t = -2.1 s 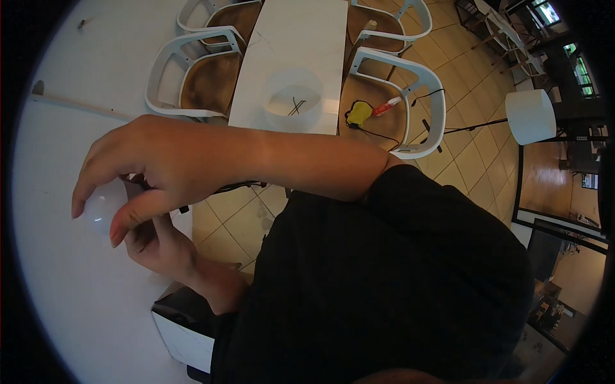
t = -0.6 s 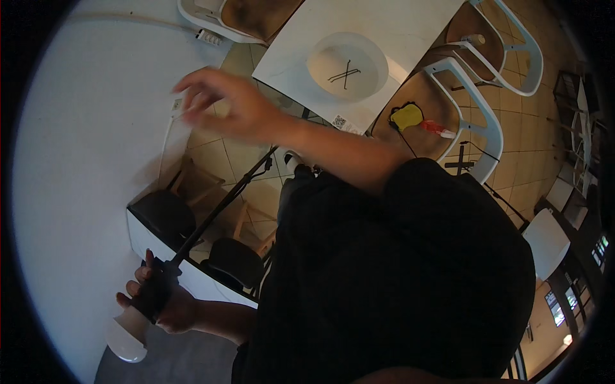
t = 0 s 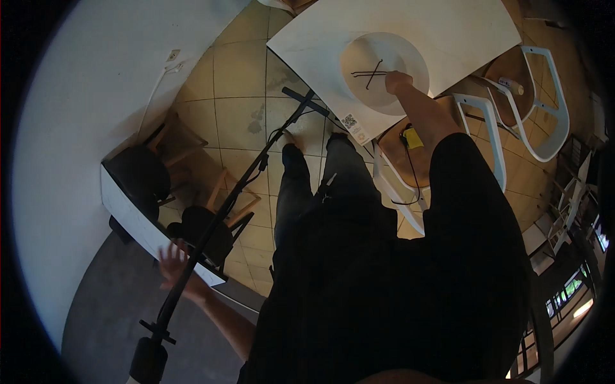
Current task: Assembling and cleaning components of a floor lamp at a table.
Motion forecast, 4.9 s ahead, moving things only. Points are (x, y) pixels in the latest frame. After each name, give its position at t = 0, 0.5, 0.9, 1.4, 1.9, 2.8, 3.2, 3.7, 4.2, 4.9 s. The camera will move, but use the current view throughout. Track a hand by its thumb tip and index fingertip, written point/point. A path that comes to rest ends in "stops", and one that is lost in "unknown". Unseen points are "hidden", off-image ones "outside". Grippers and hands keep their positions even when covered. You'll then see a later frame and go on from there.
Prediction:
bunch of thin black metal rods: (372, 74) (365, 89) (368, 81) (374, 181) (320, 213) (296, 268) (235, 314) (212, 328) (205, 337) hidden
yellow cloth with black trim: (412, 138) (412, 138) (412, 138) (412, 138) (412, 138) (427, 145) (314, 207) (235, 258) (207, 288) (210, 298)
left hand: (173, 280)/(170, 254) (274, 308)/(271, 307) (267, 290)/(263, 285) (307, 205)/(311, 192) (314, 203)/(323, 198) (295, 251)/(303, 252) (253, 285)/(261, 280) (225, 298)/(227, 293) (214, 305)/(215, 299) (223, 314)/(221, 309)
right hand: (384, 82)/(385, 77) (376, 90)/(378, 88) (377, 84)/(377, 86) (359, 184)/(354, 185) (407, 139)/(406, 135) (423, 166)/(429, 159) (313, 227)/(319, 213) (222, 267)/(224, 258) (206, 300)/(200, 290) (212, 313)/(205, 303)

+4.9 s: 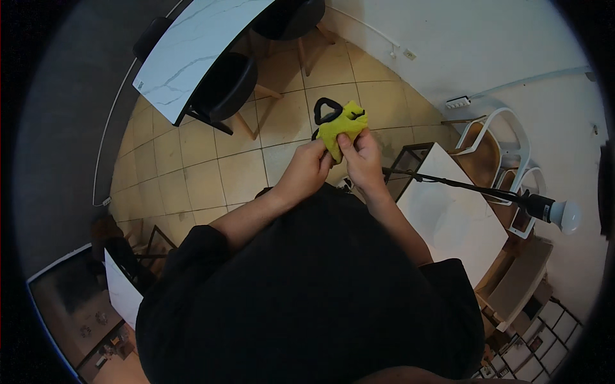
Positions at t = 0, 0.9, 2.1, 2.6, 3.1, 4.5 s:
bunch of thin black metal rods: hidden (305, 141) (276, 150) (281, 149) (277, 145) (259, 125)
yellow cloth with black trim: (341, 126) (340, 111) (327, 130) (335, 129) (329, 123) (302, 154)
left hand: (330, 149)/(335, 145) (300, 148)/(309, 156) (271, 156)/(275, 164) (272, 154)/(278, 162) (271, 150)/(273, 161) (258, 119)/(270, 116)
right hand: (341, 134)/(340, 120) (352, 102)/(345, 91) (299, 138)/(306, 125) (305, 137)/(310, 124) (300, 136)/(307, 122) (281, 163)/(286, 148)

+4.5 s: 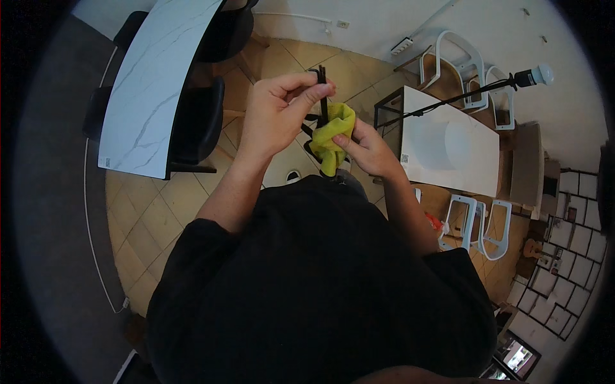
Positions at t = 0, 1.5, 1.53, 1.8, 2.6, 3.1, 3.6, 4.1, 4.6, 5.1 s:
bunch of thin black metal rods: (323, 95) (449, 128) (450, 127) (453, 124) (460, 98) (474, 78) (474, 138) (302, 126) (322, 103) (335, 88)
yellow cloth with black trim: (332, 134) (438, 175) (438, 175) (439, 170) (439, 170) (439, 170) (439, 170) (439, 170) (438, 171) (500, 165)
left hand: (325, 88)/(330, 84) (453, 116)/(451, 116) (454, 115)/(452, 115) (456, 118)/(454, 120) (458, 95)/(457, 97) (478, 83)/(477, 87) (469, 141)/(467, 138) (314, 123)/(301, 125) (324, 123)/(311, 124) (342, 86)/(335, 90)
right hand: (334, 140)/(329, 127) (457, 179)/(448, 177) (457, 179)/(448, 179) (454, 164)/(444, 162) (467, 106)/(462, 103) (483, 154)/(478, 149) (483, 144)/(479, 140) (432, 177)/(427, 177) (432, 176)/(426, 178) (495, 183)/(491, 177)

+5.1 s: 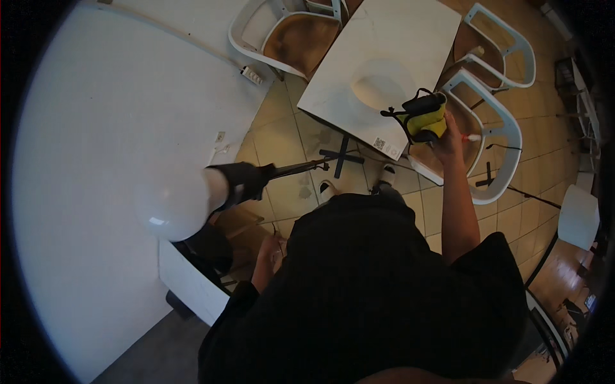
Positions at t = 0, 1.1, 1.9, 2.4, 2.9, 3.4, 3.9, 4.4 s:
bunch of thin black metal rods: (279, 240) (229, 187) (203, 215) (242, 241) (248, 258) (225, 236) (237, 196) hidden
yellow cloth with black trim: (423, 118) (120, 313) (198, 281) (217, 230) (202, 249) (175, 292) (148, 294) (94, 228)
left hand: (278, 233)/(281, 238) (255, 186)/(233, 160) (207, 226)/(216, 201) (235, 236)/(244, 227) (238, 253)/(252, 242) (231, 236)/(241, 231) (264, 202)/(247, 165) (233, 160)/(229, 151)
right hand: (448, 115)/(437, 110) (219, 257)/(166, 261) (187, 258)/(151, 234) (200, 206)/(173, 174) (188, 225)/(166, 201) (211, 258)/(156, 244) (228, 254)/(186, 237) (158, 213)/(136, 154)

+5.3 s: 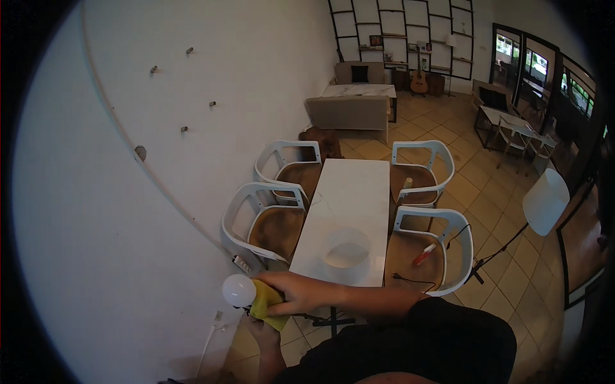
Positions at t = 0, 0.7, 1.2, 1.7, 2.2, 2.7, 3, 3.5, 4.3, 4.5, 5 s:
bunch of thin black metal rods: hidden hidden (278, 323) (290, 327) hidden hidden hidden hidden (310, 340) (303, 334) (294, 334)
yellow cloth with black trim: (267, 303) (274, 307) (297, 290) (295, 302) (290, 311) (291, 316) (293, 312) (289, 317) (315, 307) (351, 295) (377, 298)
left hand: (271, 304)/(257, 290) (282, 310)/(268, 301) (289, 312)/(288, 312) (290, 313)/(290, 312) (297, 319)/(297, 321) (298, 316)/(299, 318) (302, 317)/(304, 318) (306, 321)/(309, 326) (309, 322)/(308, 323) (308, 322)/(305, 315) (290, 322)/(293, 315)
right hand: (267, 314)/(244, 277) (275, 317)/(253, 288) (298, 282)/(282, 267) (305, 299)/(291, 282) (294, 318)/(278, 299) (298, 322)/(281, 299) (299, 318)/(283, 301) (296, 320)/(284, 307) (327, 314)/(312, 304) (357, 293)/(353, 283) (386, 294)/(385, 292)

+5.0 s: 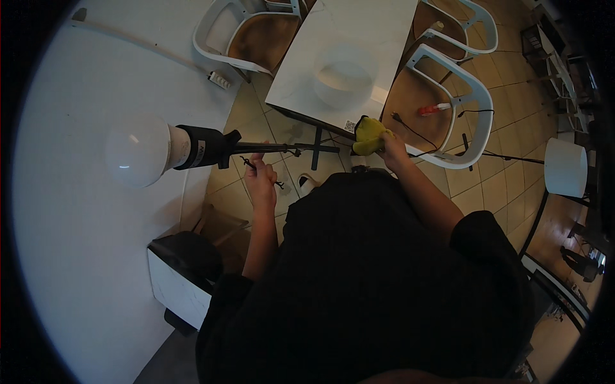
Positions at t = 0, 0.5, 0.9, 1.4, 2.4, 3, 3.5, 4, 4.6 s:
bunch of thin black metal rods: (262, 173) (271, 204) (300, 194) (303, 182) (261, 199) (231, 167) (217, 195) (215, 211) (221, 219)
single thin black metal rod: hidden hidden hidden hidden (325, 169) (355, 102) (273, 124) (239, 140) (242, 151)
left hand: (258, 157)/(263, 147) (255, 193)/(263, 186) (297, 197)/(303, 193) (297, 186)/(306, 183) (275, 195)/(277, 188) (270, 170)/(249, 141) (246, 158)/(223, 143) (223, 172)/(208, 160) (223, 182)/(207, 169)
right hand: (380, 133)/(380, 130) (378, 128)/(388, 133) (332, 160)/(327, 160) (311, 163)/(306, 162) (333, 170)/(335, 164) (372, 123)/(356, 110) (307, 116)/(278, 118) (276, 121)/(241, 134) (286, 134)/(244, 149)

